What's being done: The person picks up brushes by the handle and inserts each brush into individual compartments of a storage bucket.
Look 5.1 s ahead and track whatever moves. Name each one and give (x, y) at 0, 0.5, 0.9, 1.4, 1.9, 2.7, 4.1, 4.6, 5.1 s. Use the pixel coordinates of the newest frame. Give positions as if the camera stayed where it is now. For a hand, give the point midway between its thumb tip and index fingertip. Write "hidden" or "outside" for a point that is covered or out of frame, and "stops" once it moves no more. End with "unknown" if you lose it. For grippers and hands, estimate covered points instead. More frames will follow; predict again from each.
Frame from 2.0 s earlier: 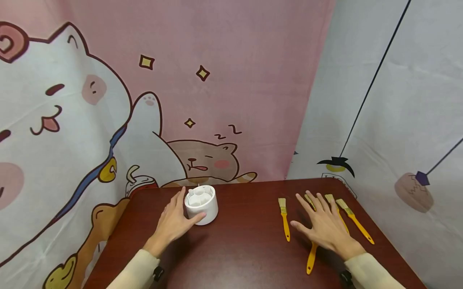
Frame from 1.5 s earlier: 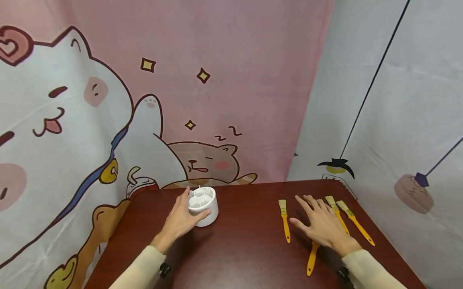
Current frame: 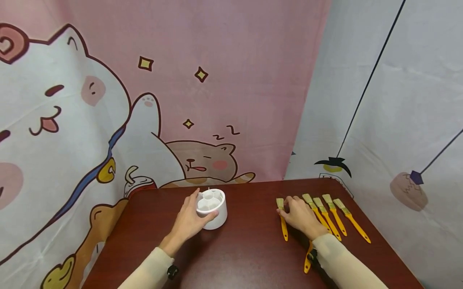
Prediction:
white round compartment bucket: (213, 209) (219, 211) (225, 214) (235, 220) (240, 223) stops
yellow-handled paintbrush: (283, 220) (283, 220) (284, 219) (285, 218) (285, 218) (283, 216) (273, 205) (266, 202) (263, 200)
left hand: (213, 200) (220, 204) (226, 207) (237, 212) (242, 212) (239, 217) stops
right hand: (287, 211) (286, 211) (286, 211) (286, 210) (286, 210) (282, 210) (273, 200) (267, 199) (265, 198)

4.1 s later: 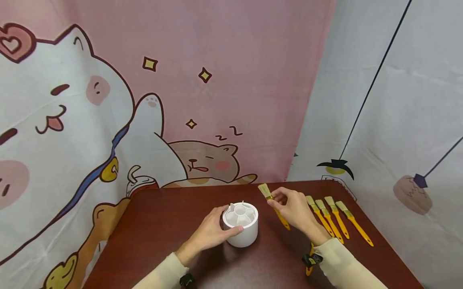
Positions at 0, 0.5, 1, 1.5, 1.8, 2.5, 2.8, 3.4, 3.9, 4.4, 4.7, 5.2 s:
yellow-handled paintbrush: (275, 206) (268, 203) (265, 201) (258, 200) (254, 201) (248, 208) (246, 209) (245, 215) (244, 220) (242, 222) stops
right hand: (275, 201) (270, 200) (267, 199) (261, 200) (258, 201) (252, 205) (249, 207) (248, 213) (247, 218) (246, 222) stops

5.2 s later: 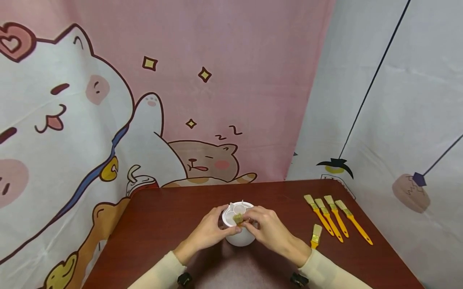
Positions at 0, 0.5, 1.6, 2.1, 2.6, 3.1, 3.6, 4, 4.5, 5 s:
right hand: (246, 224) (248, 226) (283, 222) (304, 230) (317, 237) (319, 241) (319, 242) (320, 243) (317, 241) (312, 240)

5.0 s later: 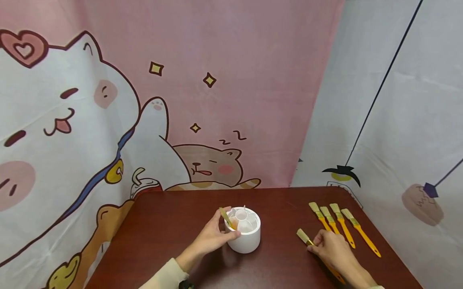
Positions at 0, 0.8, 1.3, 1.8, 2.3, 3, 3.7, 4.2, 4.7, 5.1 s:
yellow-handled paintbrush: (320, 255) (312, 246) (305, 241) (299, 236) (291, 232) (283, 228) (274, 224) (268, 222) (262, 219) (256, 217)
right hand: (317, 248) (310, 242) (304, 239) (297, 233) (290, 232) (282, 226) (273, 222) (267, 219) (262, 217) (257, 216)

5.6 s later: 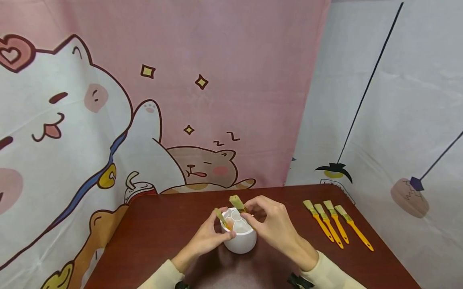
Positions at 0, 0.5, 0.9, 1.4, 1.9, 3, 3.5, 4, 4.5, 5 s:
yellow-handled paintbrush: (247, 215) (243, 214) (241, 213) (239, 216) (238, 219) (237, 224) (237, 225) (237, 226) stops
right hand: (249, 214) (246, 212) (245, 210) (242, 214) (242, 218) (243, 226) (243, 227) (243, 230) stops

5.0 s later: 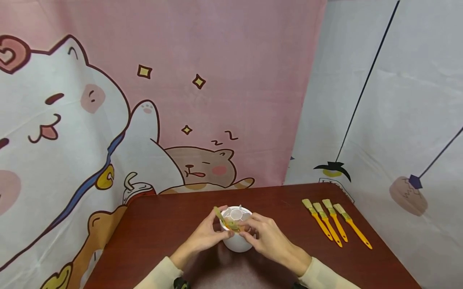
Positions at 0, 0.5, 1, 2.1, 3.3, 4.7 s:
yellow-handled paintbrush: (237, 230) (226, 220) stops
right hand: (244, 232) (251, 227) (265, 223) (288, 213) (314, 204) (318, 210)

